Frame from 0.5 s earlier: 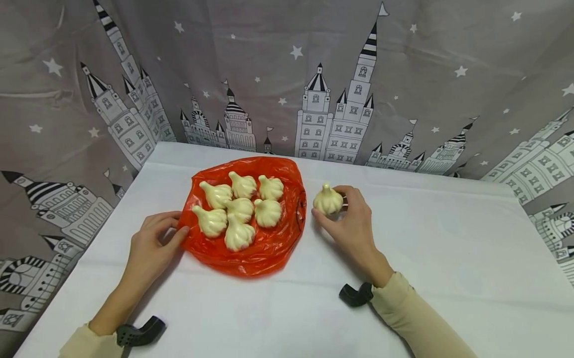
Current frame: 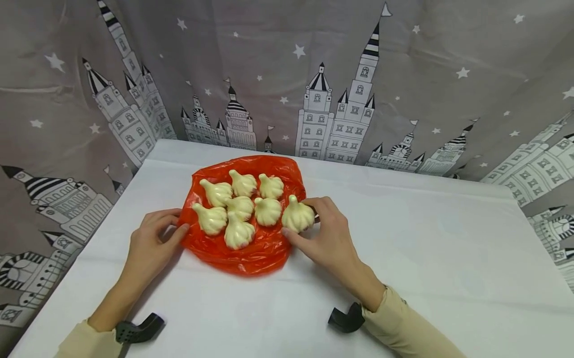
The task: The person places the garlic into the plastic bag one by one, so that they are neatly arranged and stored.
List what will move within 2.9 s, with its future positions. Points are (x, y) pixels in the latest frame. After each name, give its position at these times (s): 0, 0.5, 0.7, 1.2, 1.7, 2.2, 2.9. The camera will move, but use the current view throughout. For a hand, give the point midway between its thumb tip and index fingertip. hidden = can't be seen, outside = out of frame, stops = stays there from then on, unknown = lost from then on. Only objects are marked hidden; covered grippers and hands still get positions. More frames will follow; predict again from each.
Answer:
white garlic bulb: (298, 216) (279, 231) (273, 235) stops
right hand: (281, 219) (264, 233) (259, 238) (258, 239) (256, 237) (271, 223) (344, 220)

